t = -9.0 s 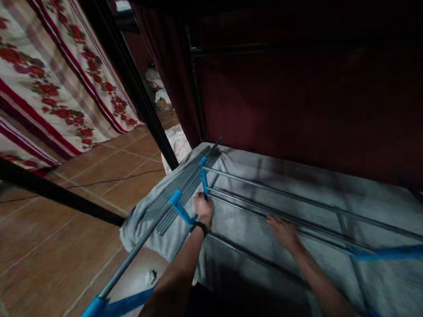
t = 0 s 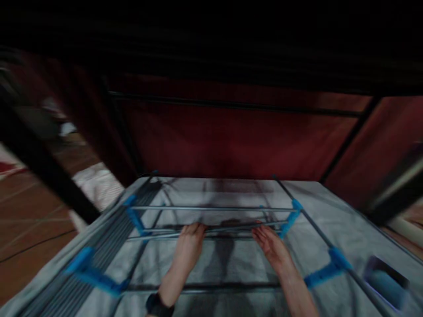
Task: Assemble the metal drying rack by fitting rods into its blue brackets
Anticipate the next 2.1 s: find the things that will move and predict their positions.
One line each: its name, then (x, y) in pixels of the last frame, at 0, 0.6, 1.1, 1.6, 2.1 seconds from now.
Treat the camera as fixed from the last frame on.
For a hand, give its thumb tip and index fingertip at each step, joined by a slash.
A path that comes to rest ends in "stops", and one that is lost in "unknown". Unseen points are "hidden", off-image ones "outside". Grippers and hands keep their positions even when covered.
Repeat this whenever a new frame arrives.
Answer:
gray metal rod: (208, 231) (222, 231) (222, 227) (227, 226) (222, 229)
left hand: (200, 233)/(206, 231) (160, 238)/(156, 232) (136, 233)/(142, 232) unknown
right hand: (261, 228)/(260, 227) (253, 225)/(252, 226) stops

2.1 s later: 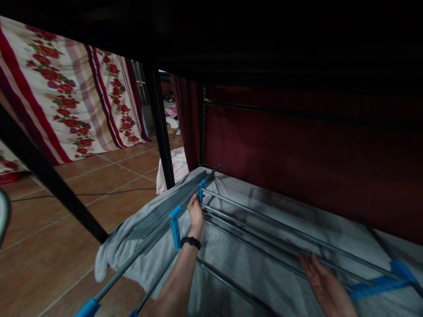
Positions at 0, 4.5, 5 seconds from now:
left hand: (195, 193)/(199, 197) (201, 187)/(202, 193) unknown
right hand: (311, 255)/(309, 254) (205, 204)/(203, 198) (206, 204)/(204, 199)

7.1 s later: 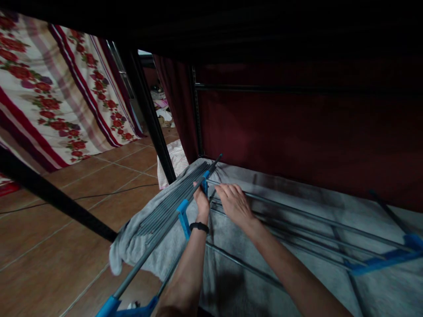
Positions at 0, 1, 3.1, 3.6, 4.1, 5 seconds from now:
right hand: (221, 197)/(215, 190) (235, 203)/(232, 204) (236, 215)/(232, 211) (236, 215)/(232, 212) (236, 215)/(232, 212) (242, 226)/(238, 219)

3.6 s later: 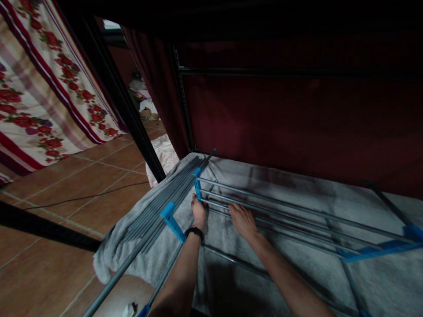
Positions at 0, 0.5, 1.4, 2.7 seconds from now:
right hand: (231, 212)/(227, 209) (231, 212)/(226, 209) (237, 223)/(233, 215) (236, 221)/(233, 219)

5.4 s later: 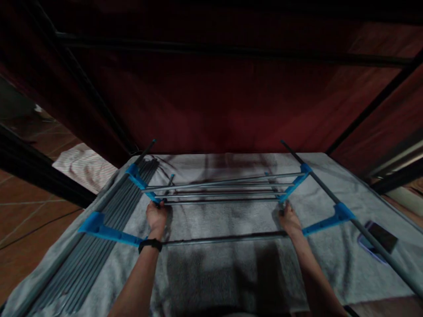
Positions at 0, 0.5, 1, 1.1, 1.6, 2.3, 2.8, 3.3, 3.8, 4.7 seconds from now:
left hand: (162, 203)/(161, 204) (164, 197)/(163, 198) (165, 199)/(164, 198) (165, 199)/(163, 198) (158, 184)/(146, 178) (151, 176)/(146, 171) (153, 175)/(151, 168) (154, 175)/(153, 169) (154, 176)/(155, 171) (154, 174)/(152, 173)

